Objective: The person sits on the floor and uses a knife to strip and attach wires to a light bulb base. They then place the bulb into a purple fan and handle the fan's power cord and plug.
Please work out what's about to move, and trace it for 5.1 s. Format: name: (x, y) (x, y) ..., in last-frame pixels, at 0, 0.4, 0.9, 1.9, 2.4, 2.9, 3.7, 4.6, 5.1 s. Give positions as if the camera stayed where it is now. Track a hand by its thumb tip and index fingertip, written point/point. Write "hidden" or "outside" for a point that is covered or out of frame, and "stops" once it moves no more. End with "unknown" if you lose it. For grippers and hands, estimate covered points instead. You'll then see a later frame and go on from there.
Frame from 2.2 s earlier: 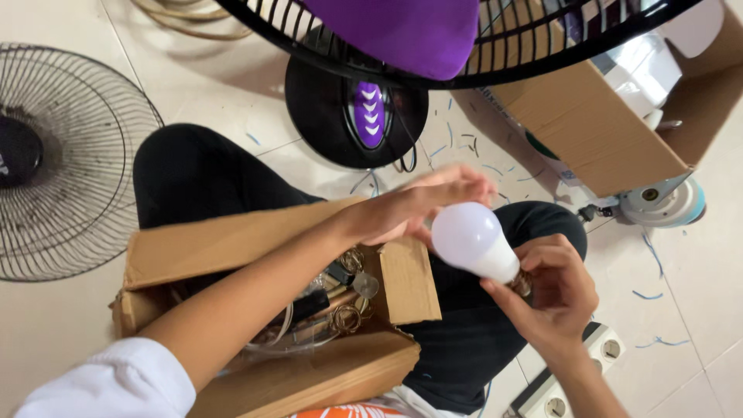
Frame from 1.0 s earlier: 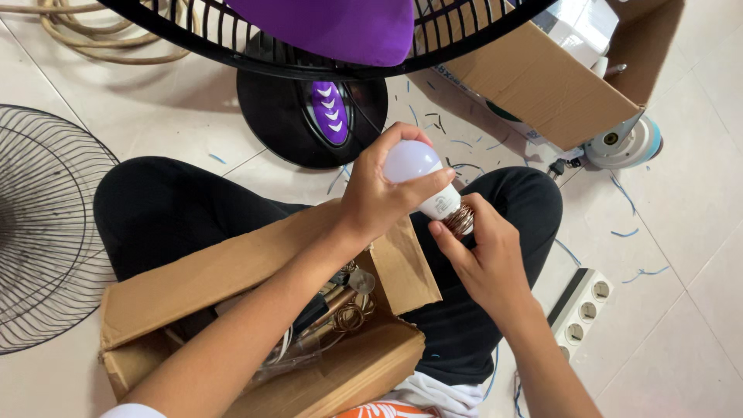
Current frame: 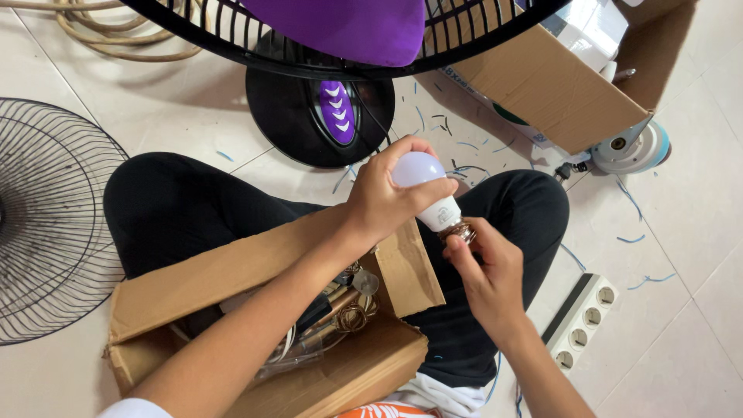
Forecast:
white LED light bulb: (427, 189) (433, 193) (430, 196) (432, 210) (442, 201) (431, 209) (430, 176) (414, 173) (400, 162)
copper wire coils: (457, 233) (454, 237) (445, 240) (450, 253) (460, 250) hidden hidden hidden hidden
left hand: (454, 186)/(437, 170) (460, 199)/(446, 167) (450, 204)/(442, 168) (453, 210)/(438, 182) (465, 211)/(469, 175) (458, 226)/(460, 191) (459, 182)/(425, 143) (448, 177)/(413, 135) (442, 173)/(431, 127)
right hand: (449, 235)/(449, 232) (428, 243)/(422, 243) (426, 249)/(431, 258) (436, 262)/(455, 266) (439, 253)/(433, 265) (423, 269)/(434, 276) (431, 224)/(445, 227) (410, 237)/(420, 248) (385, 238)/(391, 247)

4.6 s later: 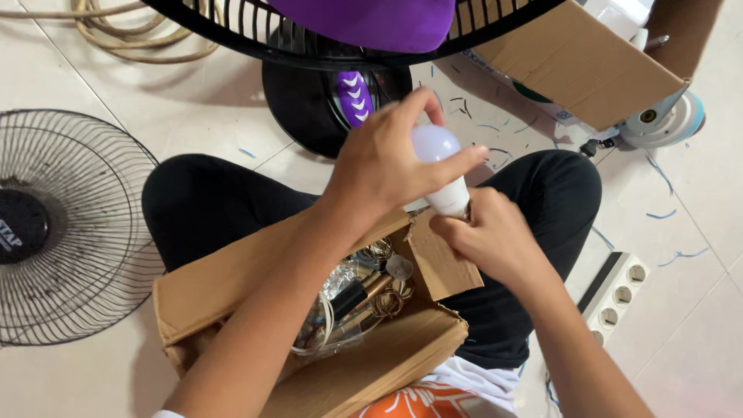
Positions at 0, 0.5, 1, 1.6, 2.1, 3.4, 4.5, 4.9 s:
white LED light bulb: (439, 166) (425, 154) (409, 142) (395, 163) (387, 183) (418, 216) stops
copper wire coils: hidden hidden (474, 217) (472, 194) (453, 226) (465, 272) (483, 259) (460, 274)
left hand: (475, 167)/(436, 128) (472, 163)/(457, 118) (445, 132)/(417, 101) (405, 183)/(394, 141) (381, 178)/(391, 162) (479, 320)/(463, 299) (413, 315)/(423, 301) (467, 295)/(463, 282)
right hand: (438, 229)/(448, 239) (415, 230)/(422, 238) (441, 223)/(451, 230) (491, 201)/(483, 181) (466, 232)/(465, 216) (503, 254)/(471, 236) (499, 240)/(489, 235) (481, 248)/(452, 230)

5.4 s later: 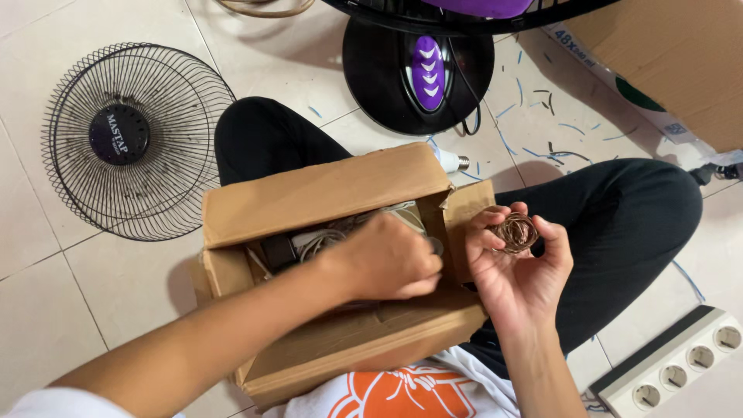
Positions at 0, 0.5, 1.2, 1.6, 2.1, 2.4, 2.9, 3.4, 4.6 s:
copper wire coils: (514, 232) (494, 232) (450, 227) (420, 191) (404, 172) (433, 203) (434, 243) (397, 274) hidden
left hand: (431, 276)/(411, 270) (416, 302)/(414, 296) (451, 285)/(437, 259) (353, 139)/(423, 124) (360, 139)/(390, 124) (412, 161)/(445, 151) (461, 281)/(455, 250) (312, 167)/(308, 167) (413, 191)/(381, 202)
right hand: (538, 220)/(526, 210) (513, 220)/(505, 207) (475, 203)/(460, 194) (501, 200)/(464, 140) (577, 239)/(590, 134) (507, 187)/(456, 152) (472, 214)/(441, 191) (396, 257)/(381, 234) (574, 217)/(556, 210)

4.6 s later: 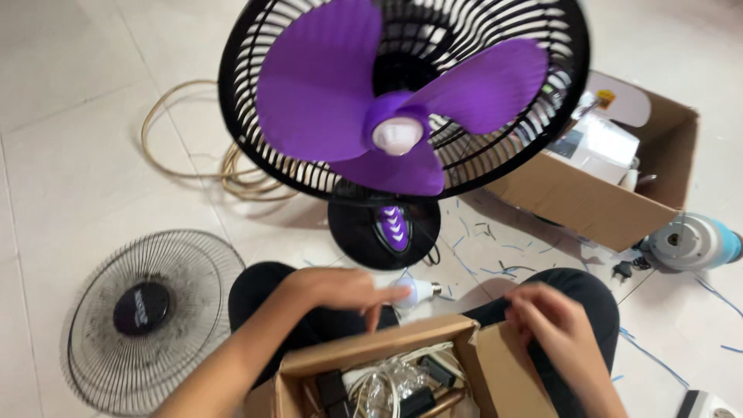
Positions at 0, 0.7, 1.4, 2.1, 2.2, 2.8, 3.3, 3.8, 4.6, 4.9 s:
black fan with purple blades: (397, 128) (397, 128) (397, 128) (397, 128) (397, 128) (397, 128) (397, 128) (397, 128) (387, 144) (394, 155)
left hand: (396, 309)/(374, 324) (393, 268)/(387, 260) (417, 230)/(422, 226) (429, 299)/(438, 286) (364, 245)/(394, 243) (317, 41)/(329, 44) (338, 28)/(347, 40) outside (310, 61)/(319, 82) (286, 116)/(297, 122)
right hand: (516, 305)/(504, 302) (434, 269)/(434, 256) (435, 256)/(430, 241) (493, 153)/(470, 149) (501, 130)/(478, 126) (486, 102)/(467, 101) (476, 83)/(460, 83) (444, 44)/(430, 40) (515, 116)/(500, 114) (470, 153)/(455, 153)

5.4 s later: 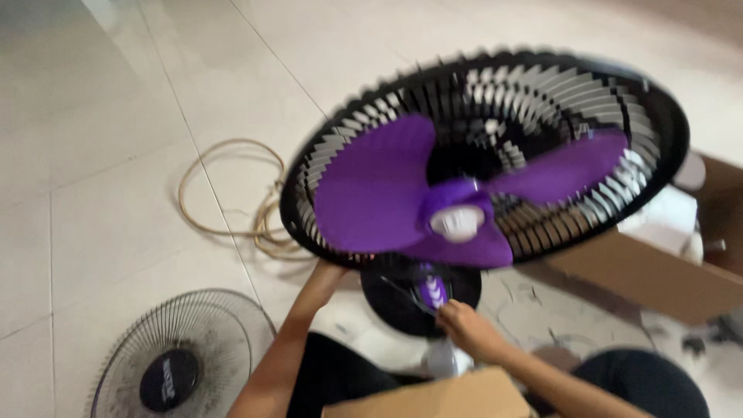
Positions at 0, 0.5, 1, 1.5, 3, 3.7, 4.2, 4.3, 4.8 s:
black fan with purple blades: (457, 207) (456, 202) (398, 210) (395, 226) (435, 224) (397, 205) (322, 235) (312, 233) (321, 177)
black power cord with plug: (432, 309) (495, 320) (488, 309) (482, 308) hidden (486, 329) (486, 324) (489, 322) (501, 337)
left hand: (348, 246)/(351, 243) (382, 278)/(383, 272) (428, 311)/(424, 302) (423, 134)/(415, 134) (463, 63)/(468, 81) (386, 312)/(373, 296) (409, 279)/(397, 261) (404, 277)/(394, 262) (404, 247)/(391, 248)
right hand: (440, 326)/(441, 317) (488, 314)/(492, 320) (490, 322)/(490, 321) (492, 313)/(479, 310) (660, 196)/(652, 174) (490, 338)/(481, 327) (494, 337)/(491, 336) (498, 335)/(494, 335) (507, 341)/(504, 340)

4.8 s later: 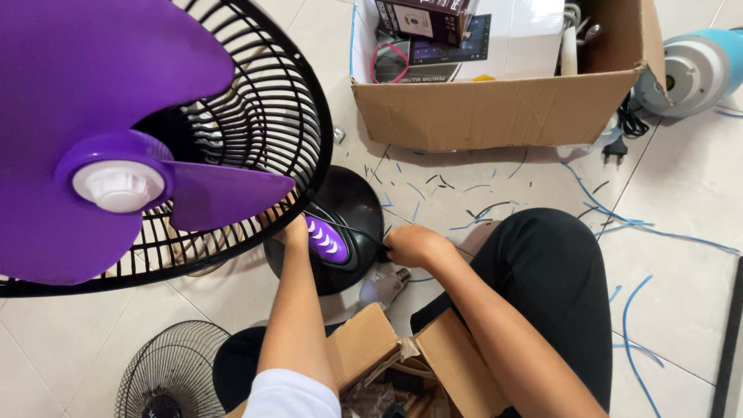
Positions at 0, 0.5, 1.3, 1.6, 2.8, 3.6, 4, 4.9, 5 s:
black fan with purple blades: (134, 180) (179, 226) (271, 169) stops
black power cord with plug: (383, 251) (414, 287) (433, 340) (442, 363) (285, 298) (250, 276) (293, 275) (256, 263) (265, 264)
white plug with twisted blue wire: hidden hidden outside outside outside (259, 339) (253, 326) (292, 273) (297, 266)
knife with reddish blade: hidden hidden (614, 398) (614, 398) hidden hidden hidden (572, 303) (570, 303)
left hand: (288, 193)/(279, 199) (315, 204)/(297, 199) (431, 357)/(410, 285) (425, 359)/(416, 337) (305, 354)/(259, 309) (239, 309)/(288, 284) (278, 309)/(340, 307) (273, 293)/(308, 309) (272, 282)/(310, 306)
right hand: (387, 253)/(390, 251) (367, 243)/(370, 254) (386, 322)/(379, 305) outside (510, 346)/(521, 321) (326, 371)/(313, 345) (334, 352)/(334, 348) (557, 344)/(571, 326) (562, 342)/(573, 326)

